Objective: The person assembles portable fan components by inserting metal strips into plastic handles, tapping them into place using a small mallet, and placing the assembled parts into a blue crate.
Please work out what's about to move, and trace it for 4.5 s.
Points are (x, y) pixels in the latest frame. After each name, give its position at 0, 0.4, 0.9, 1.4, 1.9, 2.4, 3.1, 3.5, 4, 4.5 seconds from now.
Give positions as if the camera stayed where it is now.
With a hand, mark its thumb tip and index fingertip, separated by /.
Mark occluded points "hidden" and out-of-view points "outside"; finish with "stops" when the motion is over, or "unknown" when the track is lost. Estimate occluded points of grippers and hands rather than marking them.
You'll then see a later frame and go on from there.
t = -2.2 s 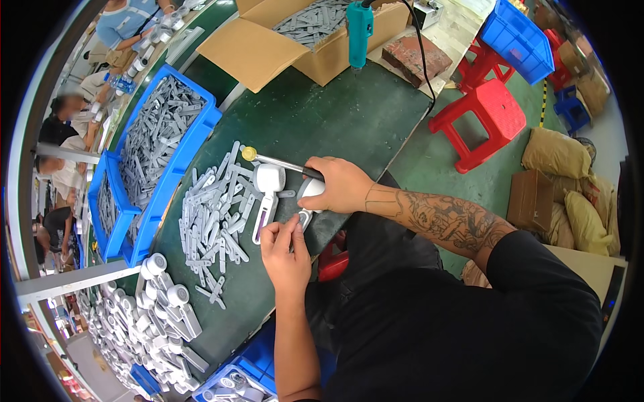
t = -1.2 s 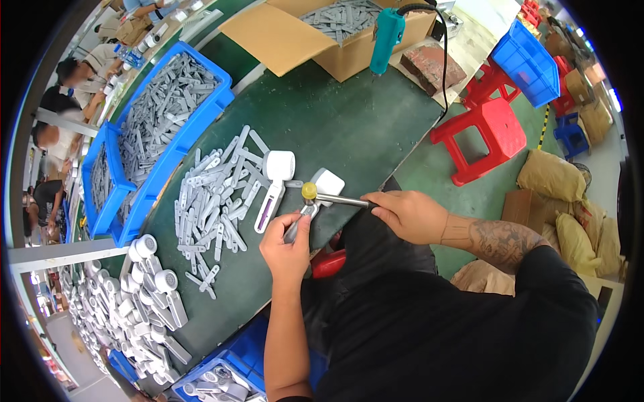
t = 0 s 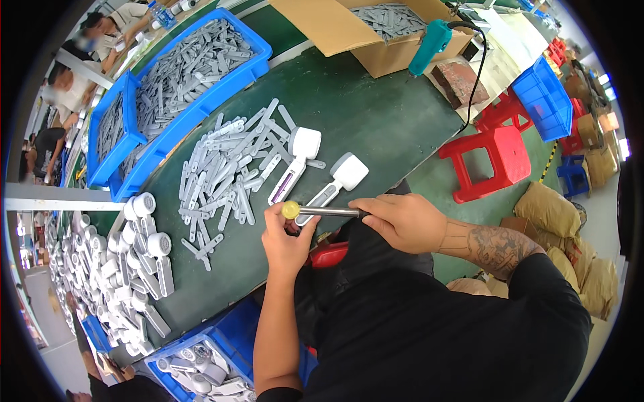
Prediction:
small yellow-headed mallet: (324, 211) (337, 210) (337, 204) (366, 156) (377, 166) (298, 106) (329, 162) (337, 149) (321, 145) (307, 142)
white handheld fan body: (330, 190) (331, 189) (329, 189) (263, 240) (107, 309) hidden hidden hidden hidden hidden
white handheld fan body: (296, 165) (296, 165) (296, 165) (296, 165) (296, 165) (298, 165) (334, 202) (326, 204) (322, 195) (309, 197)
gray cover strip: hidden hidden hidden hidden hidden hidden hidden hidden (258, 151) (250, 128)
left hand: (316, 218)/(286, 207) (317, 218)/(287, 209) (314, 218)/(287, 210) (242, 270)/(229, 259) (110, 323)/(113, 320) (220, 243)/(207, 229) (320, 225)/(314, 208) (263, 183)/(260, 178) (257, 158)/(263, 145) (256, 141)/(258, 131)
right hand: (367, 224)/(355, 207) (378, 221)/(367, 204) (382, 219)/(367, 199) (389, 182)/(377, 170) (399, 193)/(393, 181) (315, 154)/(313, 117) (358, 210)/(350, 170) (341, 207)/(348, 176) (333, 199)/(340, 169) (316, 200)/(322, 165)

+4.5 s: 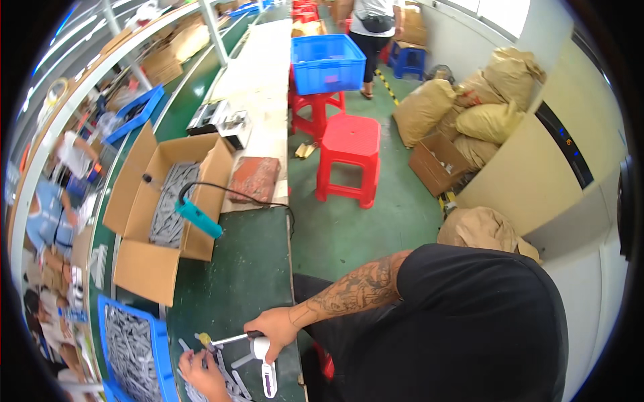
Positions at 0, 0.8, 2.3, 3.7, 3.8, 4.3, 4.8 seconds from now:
small yellow-headed mallet: (228, 340) (228, 340) (225, 333) (270, 343) (272, 349) (273, 353) (272, 347)
white handheld fan body: (267, 366) (258, 362) (254, 356) (261, 356) stops
gray cover strip: (198, 357) (261, 382) (262, 364) (268, 368) (269, 372) (269, 376) (266, 369)
left hand: (210, 359)/(203, 354) (261, 373)/(255, 372) (265, 366)/(258, 364) (272, 369)/(268, 371) (270, 369)/(267, 370) (268, 368)/(266, 369) (273, 378)/(268, 379)
right hand: (272, 362)/(253, 338) (267, 361)/(247, 336) (266, 353)/(250, 330) (310, 336)/(279, 337) (307, 337)/(277, 337) stops

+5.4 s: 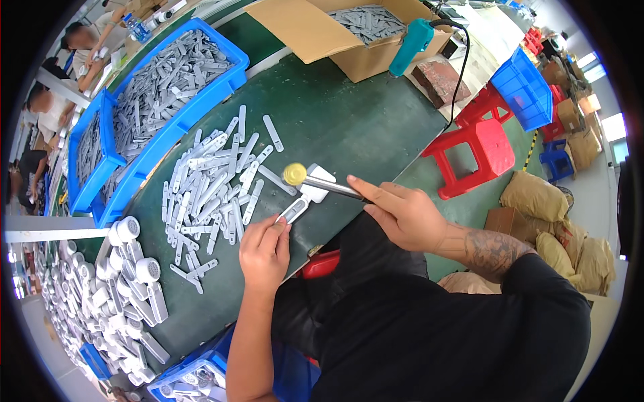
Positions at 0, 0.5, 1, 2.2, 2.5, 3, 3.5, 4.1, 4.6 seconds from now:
small yellow-headed mallet: (325, 185) (328, 204) (308, 211) (332, 196) (343, 141) (358, 122) (373, 115) (360, 111) (340, 118)
white handheld fan body: (303, 199) (304, 199) (301, 199) (307, 195) (297, 200) (138, 334) (124, 351) hidden hidden
gray cover strip: (292, 212) (289, 216) (283, 219) (299, 204) (221, 272) (149, 338) hidden hidden hidden
large blue crate of fan bodies: (211, 374) (211, 374) (211, 374) (211, 374) (211, 374) (211, 374) (211, 374) outside outside
left hand: (287, 228)/(283, 224) (288, 227)/(284, 223) (291, 226)/(262, 219) (297, 217)/(295, 206) (297, 219)/(296, 197) (134, 339)/(135, 331) (117, 351)/(120, 350) (150, 353)/(150, 352) (150, 385)/(156, 386)
right hand: (375, 211)/(351, 180) (368, 222)/(346, 196) (361, 225)/(332, 202) (377, 214)/(356, 186) (371, 174)/(360, 149) (379, 146)/(370, 135) (380, 149)/(374, 141) (370, 122)/(375, 119) (356, 116)/(360, 109)

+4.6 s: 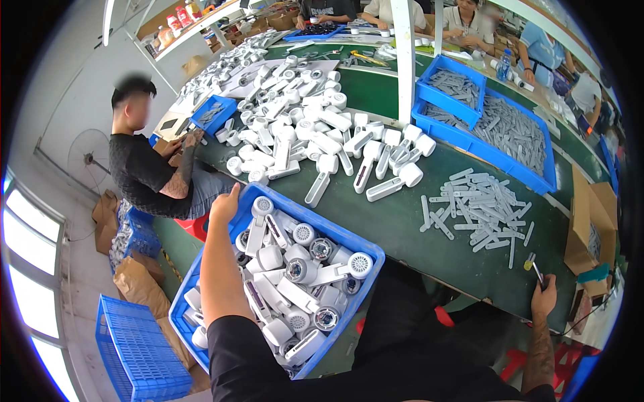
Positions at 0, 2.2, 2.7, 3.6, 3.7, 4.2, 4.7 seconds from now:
small yellow-headed mallet: (536, 271) hidden (534, 281) (521, 286) stops
large blue crate of fan bodies: (277, 284) hidden (294, 272) stops
pile of gray strips: (480, 209) (480, 209) (480, 209) (487, 213) (483, 214) (487, 219) (496, 223)
left hand: (241, 182)/(236, 188) (148, 147)/(54, 127) (273, 113)/(225, 82) (439, 216)/(440, 197) (450, 227)/(454, 196) (473, 230)/(475, 201) (481, 240)/(488, 213)
right hand: (542, 280)/(546, 280) (533, 290)/(540, 291) (539, 291)/(548, 286) (532, 285)/(541, 290) stops

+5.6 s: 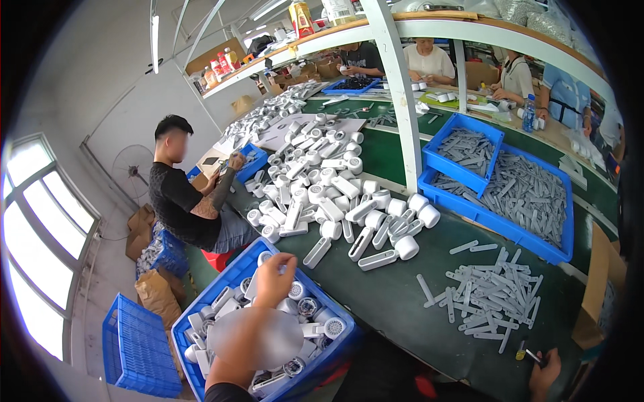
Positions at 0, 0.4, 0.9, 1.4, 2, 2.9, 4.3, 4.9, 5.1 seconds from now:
small yellow-headed mallet: (531, 356) (534, 357) (529, 357) (526, 356) (514, 362) (514, 361) (520, 358) stops
pair of white fan bodies: hidden (272, 272) (266, 272) (247, 272) (372, 248) (568, 319) stops
left hand: (298, 264)/(294, 259) (277, 289)/(264, 274) (284, 284)/(254, 274) (255, 280)/(245, 274) (353, 250)/(348, 227) (464, 240)/(455, 231) (265, 288)/(249, 270) (273, 287)/(253, 268) (267, 284)/(251, 266)
right hand: (544, 357)/(549, 361) (546, 357)/(549, 361) (543, 358)/(547, 363) (539, 358)/(545, 362) (528, 360)/(535, 368) (528, 362)/(535, 370) (534, 360)/(538, 368) stops

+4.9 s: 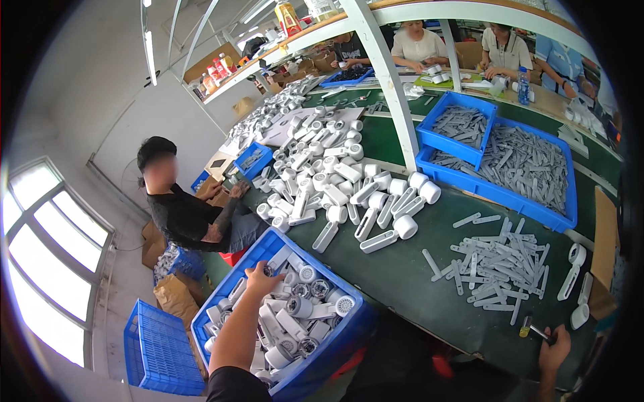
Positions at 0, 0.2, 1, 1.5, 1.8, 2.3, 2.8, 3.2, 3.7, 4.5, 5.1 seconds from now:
small yellow-headed mallet: (537, 332) (536, 330) (524, 331) (524, 330) (524, 331) (528, 335) (538, 336) (539, 333) (536, 333) (527, 334) (528, 329)
pair of white fan bodies: (276, 264) (272, 266) (437, 230) (553, 254) (554, 261) (548, 271) stops
pair of white fan bodies: hidden hidden hidden hidden hidden hidden (299, 273) (299, 274) (274, 274) (488, 223) (540, 240)
left hand: (285, 277)/(264, 262) (279, 276)/(263, 260) (429, 222)/(422, 202) (554, 245)/(550, 224) (545, 244)/(551, 225) (482, 236)/(487, 217) (300, 288)/(288, 271) (330, 290)/(301, 266) (287, 276)/(268, 260) (456, 252)/(482, 229) (517, 254)/(530, 214)
right hand: (552, 331)/(556, 339) (550, 330)/(555, 337) (539, 331)/(547, 341) (538, 331)/(545, 340) (539, 332)/(545, 341) (544, 336)/(551, 343) (554, 335)/(557, 343) (553, 332)/(557, 339) (551, 331)/(555, 339) (541, 334)/(548, 343) (543, 333)/(550, 340)

